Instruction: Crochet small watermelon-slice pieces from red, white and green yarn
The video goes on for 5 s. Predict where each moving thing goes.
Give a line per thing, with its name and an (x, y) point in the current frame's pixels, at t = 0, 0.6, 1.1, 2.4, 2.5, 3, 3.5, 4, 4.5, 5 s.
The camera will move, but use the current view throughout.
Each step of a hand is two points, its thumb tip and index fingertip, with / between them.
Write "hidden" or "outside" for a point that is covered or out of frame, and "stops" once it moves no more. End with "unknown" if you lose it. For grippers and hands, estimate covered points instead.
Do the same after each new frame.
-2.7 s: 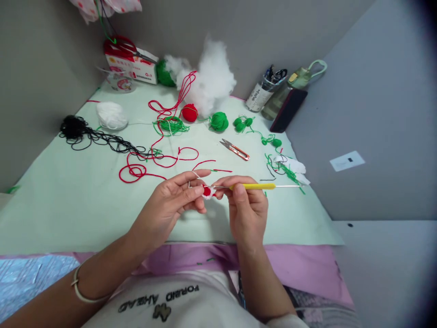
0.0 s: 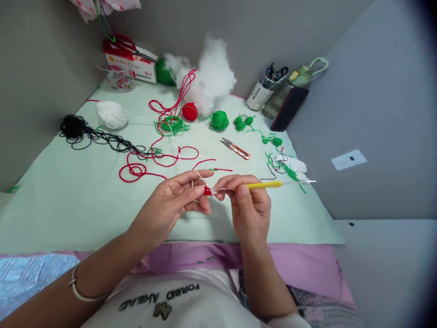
yellow-handled crochet hook: (261, 186) (254, 240) (251, 208) (261, 190) (259, 204) (259, 192) (264, 188) (229, 177) (220, 123) (217, 128)
small red and white crochet piece: (208, 191) (206, 187) (203, 189) (204, 190) (205, 189) (206, 191) (202, 185) (202, 192) (198, 143) (201, 144)
orange thread snips: (236, 149) (236, 149) (236, 149) (236, 149) (236, 149) (236, 149) (236, 149) (236, 149) (234, 142) (231, 130)
left hand: (208, 185)/(212, 175) (209, 187)/(207, 170) (207, 186)/(211, 173) (208, 185)/(210, 171) (208, 187)/(209, 169) (208, 185)/(212, 171) (209, 185)/(211, 172) (207, 179)/(198, 183) (206, 130)/(192, 137) (209, 132)/(198, 140)
right hand: (239, 186)/(228, 190) (223, 210)/(209, 199) (223, 195)/(211, 191) (234, 186)/(221, 186) (228, 194)/(215, 192) (233, 187)/(219, 187) (233, 185)/(223, 183) (209, 183)/(202, 173) (239, 145)/(233, 147) (206, 143)/(209, 147)

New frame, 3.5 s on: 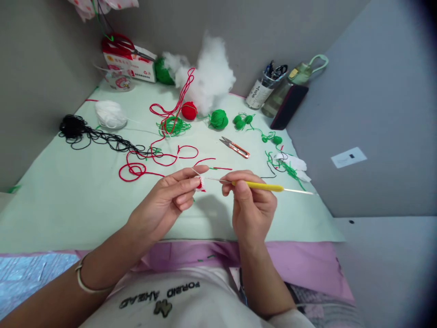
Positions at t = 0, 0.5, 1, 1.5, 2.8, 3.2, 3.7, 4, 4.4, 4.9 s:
yellow-handled crochet hook: (262, 186) (228, 176) (218, 122) (215, 127) (186, 113) (196, 117) (197, 119) (199, 117) (220, 164) (228, 172)
small red and white crochet piece: (200, 184) (200, 191) (195, 142) (199, 142) (182, 133) (187, 138) (189, 138) (186, 136) (194, 169) (192, 176)
orange thread snips: (235, 148) (235, 148) (232, 141) (227, 131) (197, 144) (199, 145) (203, 146) (227, 146) (233, 145) (233, 145)
left hand: (208, 183)/(209, 171) (205, 178)/(197, 182) (204, 128)/(190, 136) (208, 131)/(196, 139) (179, 134)/(176, 131) (183, 137)/(184, 134) (186, 136)/(184, 135) (186, 125)/(178, 132) (198, 158)/(195, 158) (195, 170)/(195, 151)
right hand: (232, 183)/(221, 182) (207, 182)/(201, 171) (238, 144)/(232, 146) (204, 141)/(207, 146) (199, 143)/(196, 159) (199, 142)/(195, 154) (203, 141)/(199, 156) (220, 143)/(225, 148) (210, 157)/(201, 159) (213, 169)/(203, 167)

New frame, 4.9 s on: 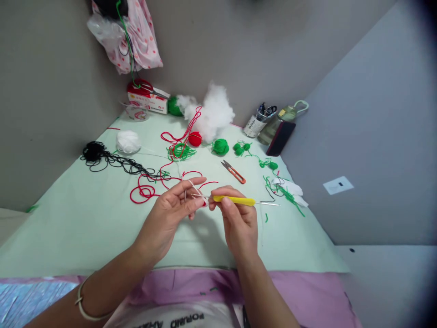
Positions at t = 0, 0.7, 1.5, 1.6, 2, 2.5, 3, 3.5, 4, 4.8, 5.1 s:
yellow-handled crochet hook: (235, 200) (242, 215) (342, 229) (357, 232) (277, 177) (270, 178) (262, 173) (259, 170) (262, 173) (256, 169) (254, 166)
small red and white crochet piece: (204, 202) (216, 222) (380, 250) (352, 238) (268, 196) (261, 192) (255, 189) (253, 185) (254, 185) (251, 182) (250, 180)
loose tangle of green yarn: (181, 151) (181, 151) (181, 151) (181, 151) (181, 151) (170, 142) (170, 138) (170, 143) (171, 150) (167, 132) (171, 127)
long loose red yarn strand: (163, 175) (163, 175) (163, 175) (163, 175) (163, 175) (162, 162) (162, 156) (163, 154) (166, 152) (161, 141) (171, 141)
left hand: (207, 198)/(206, 181) (217, 218)/(218, 199) (121, 186)/(124, 178) (133, 179)/(140, 172) (171, 148)/(169, 142) (161, 137)/(159, 129) (166, 125)/(162, 125) unknown
right hand: (222, 197)/(214, 195) (224, 213)/(220, 213) (382, 230)/(393, 231) (358, 222)/(357, 219) (273, 181)/(263, 183) (264, 178)/(254, 180) (256, 174)/(249, 180) (253, 172)/(247, 177) (255, 173)/(248, 176) (250, 170)/(247, 175) (249, 169)/(245, 173)

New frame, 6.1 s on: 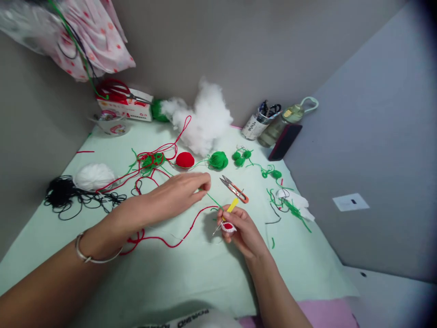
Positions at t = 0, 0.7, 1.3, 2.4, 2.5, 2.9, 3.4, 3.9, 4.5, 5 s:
yellow-handled crochet hook: (232, 206) (232, 225) (257, 228) (271, 237) (271, 233) (272, 233) (260, 256) (259, 234) (268, 223) (277, 242)
small red and white crochet piece: (228, 227) (230, 258) (228, 239) (216, 232) (211, 234) (210, 231) (215, 239) (212, 240) (212, 236) (213, 236)
loose tangle of green yarn: (152, 161) (162, 184) (162, 183) (170, 196) (170, 196) (170, 196) (173, 198) stops
left hand: (205, 193)/(205, 194) (224, 223)/(226, 219) (220, 212)/(218, 198) (220, 222)/(222, 200) (219, 222)/(221, 201) (218, 221)/(215, 197) (221, 225)/(223, 205) (220, 228)/(220, 203) (216, 227)/(219, 209) (219, 229)/(219, 210)
right hand: (222, 212)/(217, 217) (221, 237)/(213, 243) (235, 225)/(229, 222) (244, 226)/(234, 223) (248, 224)/(239, 223) (241, 224)/(231, 223) (228, 233)/(222, 227) (236, 226)/(228, 225) (249, 222)/(236, 230) (247, 233)/(233, 238)

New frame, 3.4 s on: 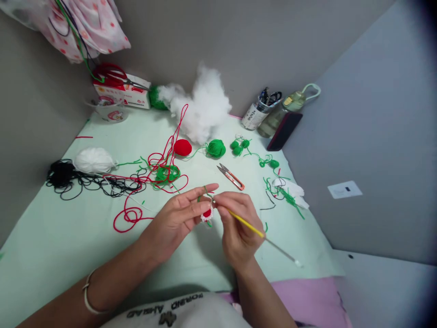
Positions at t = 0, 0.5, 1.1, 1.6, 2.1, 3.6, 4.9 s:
yellow-handled crochet hook: (248, 225) (248, 207) (257, 197) (264, 212) (254, 243) (258, 237) (244, 237)
loose tangle of green yarn: (167, 173) (166, 174) (166, 174) (166, 175) (167, 174) (167, 174) (172, 182)
left hand: (213, 200)/(217, 184) (212, 203)/(214, 183) (209, 203)/(213, 187) (211, 203)/(212, 188) (210, 204)/(210, 185) (208, 203)/(208, 185) (211, 201)/(214, 187)
right hand: (220, 208)/(213, 200) (227, 201)/(220, 200) (239, 197)/(227, 204) (237, 206)/(223, 210) (224, 221)/(212, 216) (225, 216)/(214, 211) (220, 216)/(212, 209)

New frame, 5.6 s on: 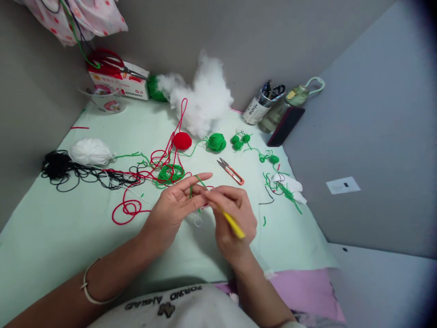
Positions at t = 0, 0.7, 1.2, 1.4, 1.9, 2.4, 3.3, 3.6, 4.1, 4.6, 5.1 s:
yellow-handled crochet hook: (234, 225) (250, 191) (258, 215) (249, 227) (263, 203) (258, 202) (252, 226) (254, 193) (256, 194) (257, 212) (244, 246)
small red and white crochet piece: (205, 201) (207, 200) (205, 199) (205, 200) (202, 198) (196, 196) (206, 200) (212, 203) (213, 212) (205, 202) (206, 201)
loose tangle of green yarn: (171, 173) (170, 175) (170, 175) (171, 175) (173, 177) (176, 179) (175, 180) (174, 182) (209, 188) (194, 183) (197, 184)
left hand: (211, 193)/(212, 176) (211, 196)/(212, 179) (208, 195)/(210, 180) (208, 196)/(208, 176) (207, 192)/(210, 177) (206, 191)/(210, 180) (210, 196)/(208, 178) (195, 182)/(210, 180) (209, 188)/(218, 182) (204, 191)/(204, 191) (209, 198)/(207, 179)
right hand: (214, 202)/(205, 195) (232, 189)/(222, 190) (228, 205)/(216, 203) (218, 210)/(206, 203) (236, 197)/(226, 196) (230, 196)/(220, 192) (221, 208)/(210, 204) (234, 193)/(223, 196) (239, 194)/(228, 201) (227, 204)/(215, 205) (216, 214)/(206, 205)

